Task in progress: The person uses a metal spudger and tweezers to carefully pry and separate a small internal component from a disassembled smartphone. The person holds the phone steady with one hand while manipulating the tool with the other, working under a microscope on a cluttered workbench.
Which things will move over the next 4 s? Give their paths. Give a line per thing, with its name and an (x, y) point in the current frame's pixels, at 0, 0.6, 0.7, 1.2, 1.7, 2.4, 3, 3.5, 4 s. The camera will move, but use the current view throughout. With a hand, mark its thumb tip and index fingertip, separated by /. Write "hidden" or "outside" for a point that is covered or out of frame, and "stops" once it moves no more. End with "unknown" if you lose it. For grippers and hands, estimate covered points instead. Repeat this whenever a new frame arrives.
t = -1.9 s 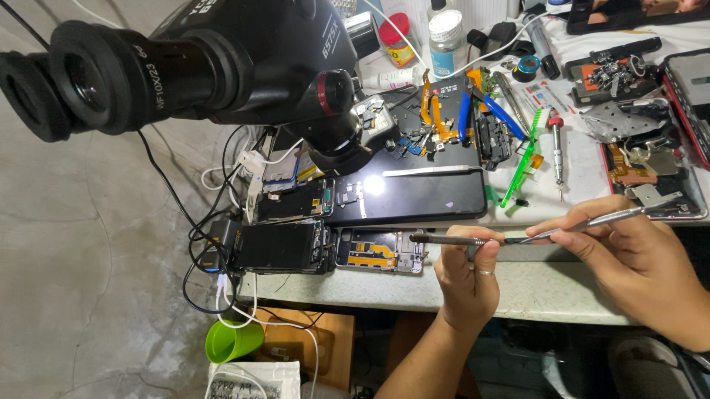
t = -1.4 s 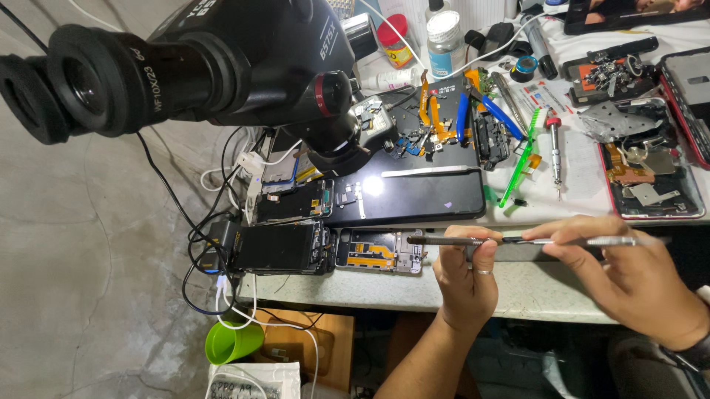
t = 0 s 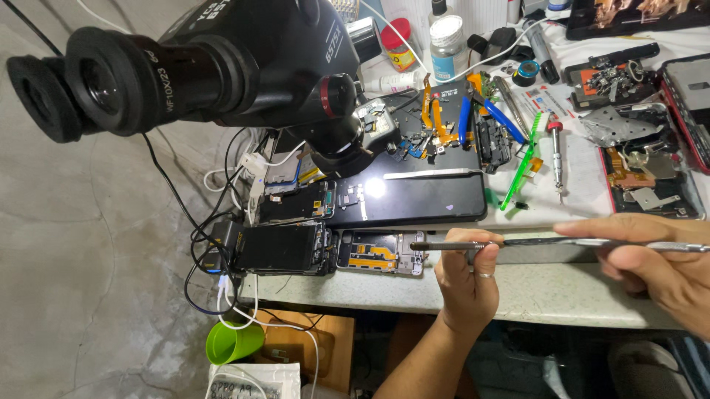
knurled metal pen-shaped tool: (457, 246) (457, 247) (457, 247) (459, 249) (460, 251) (459, 249) (437, 255) (436, 279) (453, 302)
silver double-ended metal spudger: (621, 244) (613, 235) (612, 239) (612, 242) (606, 249) (598, 262) (593, 254) (598, 258) (597, 260)
thin gray smartphone: (537, 249) (533, 252) (532, 253) (531, 254) (529, 255) (521, 256) (515, 254) stops
left hand: (492, 243)/(486, 238) (493, 248)/(487, 241) (494, 249)/(486, 243) (497, 249)/(489, 242) (498, 250)/(490, 243) (496, 251)/(490, 245) (476, 252)/(470, 244) (478, 269)/(457, 262) (492, 277)/(472, 275)
right hand: (608, 242)/(561, 230) (570, 250)/(553, 242) (568, 255)/(551, 247) (559, 257)/(547, 244) (557, 263)/(548, 250) (545, 275)/(539, 257) (544, 265)/(539, 253) (547, 268)/(539, 252) (547, 270)/(542, 251)

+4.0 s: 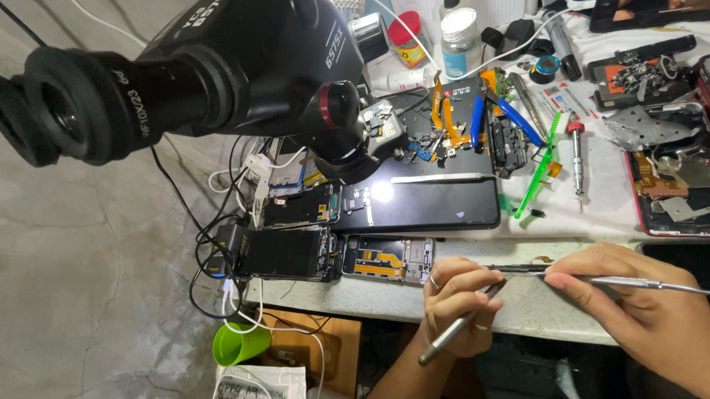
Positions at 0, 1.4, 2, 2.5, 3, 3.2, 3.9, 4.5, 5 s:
knurled metal pen-shaped tool: (459, 324) (475, 332) (478, 283) (473, 283) (460, 307) (459, 276) (457, 281) (456, 287) (456, 315)
silver double-ended metal spudger: (619, 282) (622, 288) (624, 291) (626, 288) (627, 291) (626, 291) (636, 279) (629, 304) (625, 311)
left hand: (502, 298)/(480, 295) (510, 290)/(501, 288) (509, 278)/(501, 264) (508, 275)/(498, 268) (505, 283)/(494, 277) (500, 270)/(492, 266) (499, 271)/(490, 268) (502, 277)/(492, 275) (504, 293)/(493, 289)
right hand: (562, 289)/(557, 269) (563, 296)/(555, 276) (562, 296)/(555, 277) (562, 293)/(557, 274) (564, 294)/(559, 276) (564, 294)/(559, 274) (590, 280)/(578, 266) (563, 302)/(555, 285) (555, 304)/(553, 287)

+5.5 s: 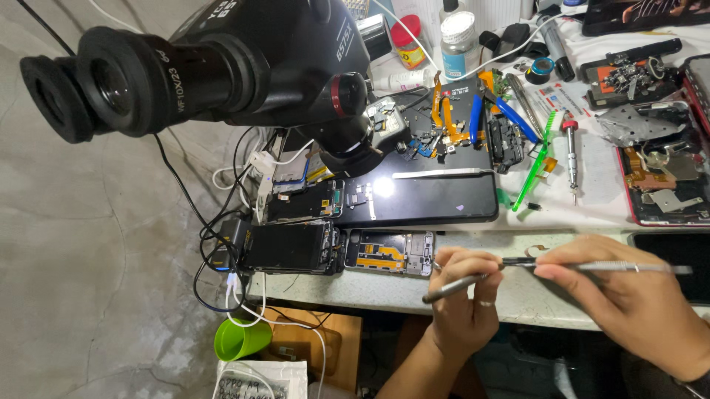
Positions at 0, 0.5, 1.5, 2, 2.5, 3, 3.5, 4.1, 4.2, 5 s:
knurled metal pen-shaped tool: (458, 286) (455, 287) (457, 287) (470, 304) (474, 286) (453, 238) (470, 297) (455, 239) (457, 243) (442, 269)
silver double-ended metal spudger: (608, 266) (603, 273) (601, 280) (596, 267) (597, 270) (595, 270) (596, 268) (592, 256) (591, 255) (596, 265)
left hand: (501, 269)/(492, 267) (501, 268)/(492, 263) (498, 264)/(492, 264) (506, 275)/(500, 270) (506, 270)/(509, 273) (493, 248)/(484, 242) (498, 277)/(506, 277) (497, 243)/(486, 239) (497, 245)/(486, 242) (486, 260)/(479, 256)

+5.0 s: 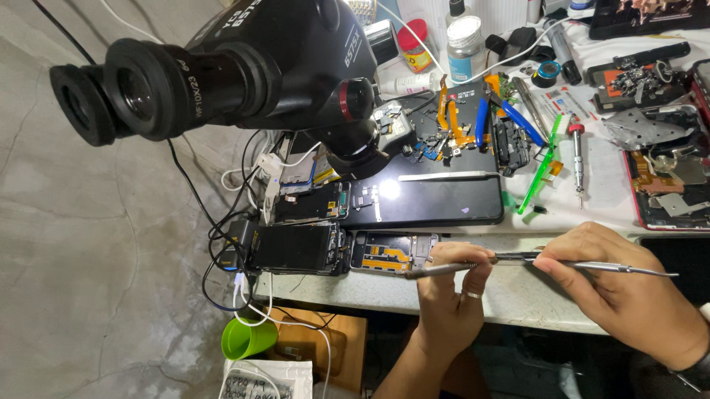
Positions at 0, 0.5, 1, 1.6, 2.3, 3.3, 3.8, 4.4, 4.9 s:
knurled metal pen-shaped tool: (446, 269) (478, 305) (488, 299) (509, 266) (489, 248) (475, 249) (437, 247) (446, 288) (476, 314)
silver double-ended metal spudger: (599, 266) (602, 266) (600, 267) (597, 265) (587, 249) (578, 251) (578, 250) (578, 254) (578, 258)
thin gray smartphone: (520, 257) (525, 256) (525, 257) (530, 255) (521, 257) (512, 252) (505, 254) stops
left hand: (490, 260)/(483, 257) (511, 279)/(504, 272) (511, 276)/(511, 268) (506, 261)/(511, 258) (509, 258)/(502, 250) (505, 251)/(496, 248) (477, 245)/(472, 238) (486, 268)/(481, 262) (497, 270)/(496, 266)
right hand: (547, 272)/(548, 260) (553, 274)/(550, 258) (547, 276)/(547, 258) (546, 272)/(548, 258) (540, 262)/(541, 246) (530, 256)/(530, 243) stops

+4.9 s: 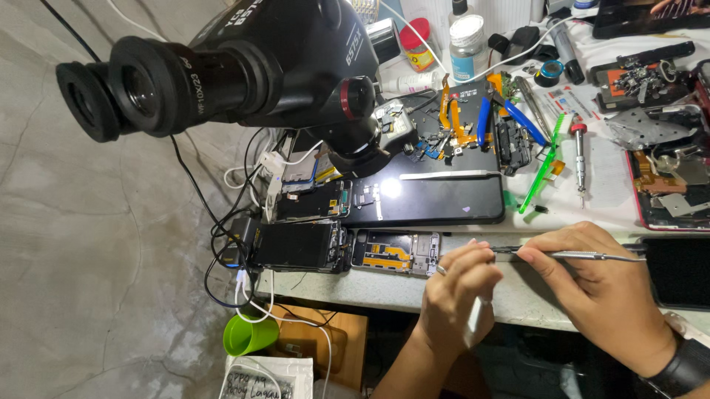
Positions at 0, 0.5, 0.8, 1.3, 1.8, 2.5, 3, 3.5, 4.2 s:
knurled metal pen-shaped tool: (476, 310) (464, 241) (468, 247) (417, 265) (445, 308) (466, 318) (475, 285) (459, 254) (455, 274)
silver double-ended metal spudger: (579, 255) (577, 258) (572, 259) (575, 260) (575, 261) (577, 262) (575, 262) (564, 260) (564, 262)
left hand: (497, 266)/(497, 263) (491, 248)/(485, 244) (495, 251)/(488, 247) (459, 255)/(455, 248) (482, 275)/(474, 268) (486, 277)/(487, 274) (494, 262)/(489, 259) (488, 252)/(483, 249) (485, 259)/(480, 254)
right hand: (532, 258)/(531, 244) (530, 261)/(529, 247) (525, 261)/(524, 247) (525, 261)/(523, 245) (523, 261)/(523, 244) (523, 261)/(523, 245) (523, 262)/(523, 248) (519, 261)/(519, 251) (517, 263)/(517, 252)

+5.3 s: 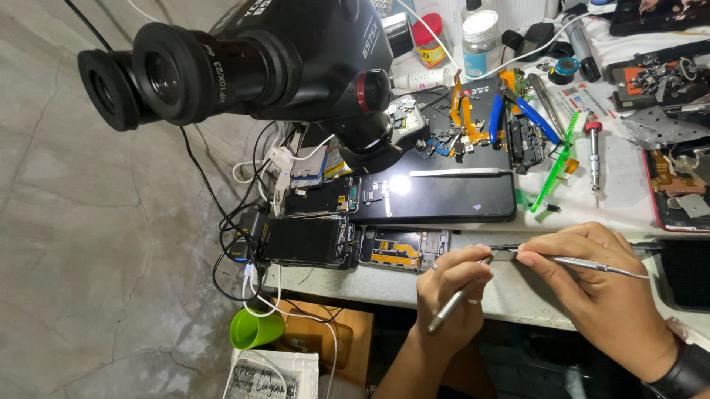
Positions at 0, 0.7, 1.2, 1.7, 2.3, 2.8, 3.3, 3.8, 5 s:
knurled metal pen-shaped tool: (453, 301) (511, 304) (489, 256) (472, 286) (477, 308) (480, 310) (458, 295) (480, 309) (430, 275)
left hand: (486, 271)/(482, 267) (506, 273)/(508, 261) (502, 257)/(497, 251) (499, 263)/(492, 259) (502, 275)/(498, 266) (503, 273)/(499, 268) (496, 267)/(487, 262) (502, 272)/(498, 267) (470, 264)/(462, 255)

